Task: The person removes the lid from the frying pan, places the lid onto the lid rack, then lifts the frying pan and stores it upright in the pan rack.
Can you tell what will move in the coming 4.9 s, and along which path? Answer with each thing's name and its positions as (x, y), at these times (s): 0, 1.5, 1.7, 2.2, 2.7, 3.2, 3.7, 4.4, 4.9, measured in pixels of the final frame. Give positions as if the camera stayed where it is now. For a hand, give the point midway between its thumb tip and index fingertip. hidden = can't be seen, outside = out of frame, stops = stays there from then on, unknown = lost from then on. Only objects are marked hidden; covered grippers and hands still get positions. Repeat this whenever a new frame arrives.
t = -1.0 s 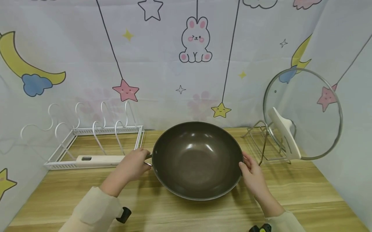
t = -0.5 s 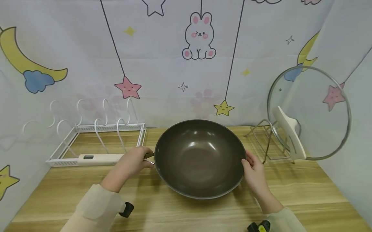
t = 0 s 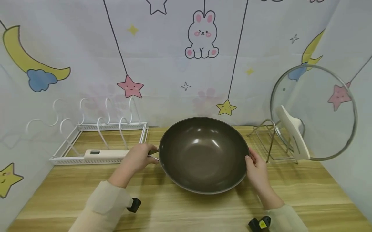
dark frying pan with cream handle: (204, 155) (207, 147) (207, 146) (207, 145) (207, 143) (206, 141) (207, 140) stops
left hand: (156, 156) (160, 150) (161, 149) (161, 148) (162, 148) (163, 147) (164, 147) stops
right hand: (243, 150) (244, 141) (244, 140) (244, 138) (244, 135) (243, 133) (242, 132) (241, 129) (240, 128)

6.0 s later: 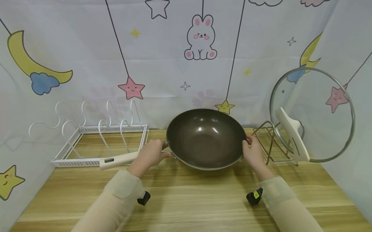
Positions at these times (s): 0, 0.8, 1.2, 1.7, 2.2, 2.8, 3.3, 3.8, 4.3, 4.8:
left hand: (167, 152) (167, 153) (166, 155) (169, 151) (169, 153) (165, 157) (163, 159) (164, 160) stops
right hand: (242, 136) (241, 134) (241, 133) (240, 133) (240, 132) (239, 131) (239, 130) (238, 130) stops

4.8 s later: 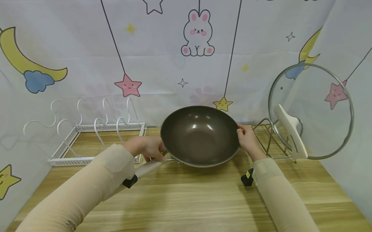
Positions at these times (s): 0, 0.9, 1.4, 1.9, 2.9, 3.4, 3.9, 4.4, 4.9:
left hand: (161, 161) (160, 164) (161, 164) (164, 163) (165, 164) (168, 167) (171, 167) (174, 168) (176, 166)

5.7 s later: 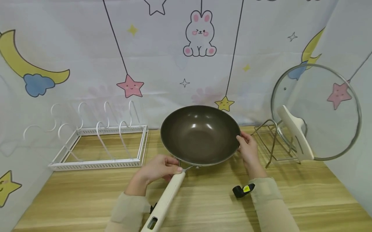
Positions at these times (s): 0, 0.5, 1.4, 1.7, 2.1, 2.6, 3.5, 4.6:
left hand: (178, 166) (178, 165) (182, 168) (185, 171) (187, 172) (190, 172) (195, 171) (197, 172)

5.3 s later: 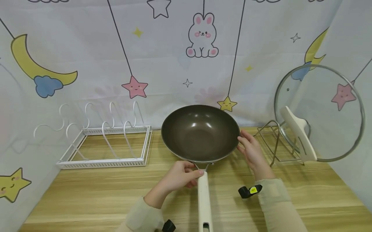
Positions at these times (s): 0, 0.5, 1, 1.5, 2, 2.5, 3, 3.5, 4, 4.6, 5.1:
left hand: (196, 168) (197, 171) (196, 171) (196, 171) (197, 173) (198, 175) (200, 177) (202, 179) (203, 180) stops
right hand: (237, 133) (237, 136) (236, 138) (235, 141) (234, 144) (231, 148) (227, 152) (224, 155) (222, 157) (219, 158) (216, 159)

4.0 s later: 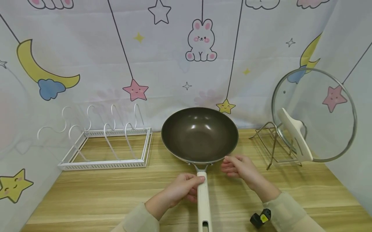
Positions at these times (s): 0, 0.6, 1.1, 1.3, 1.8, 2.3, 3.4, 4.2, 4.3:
right hand: (221, 158) (218, 159) (215, 160) (213, 161) (210, 162) (208, 163) (204, 166) (199, 166) (198, 166)

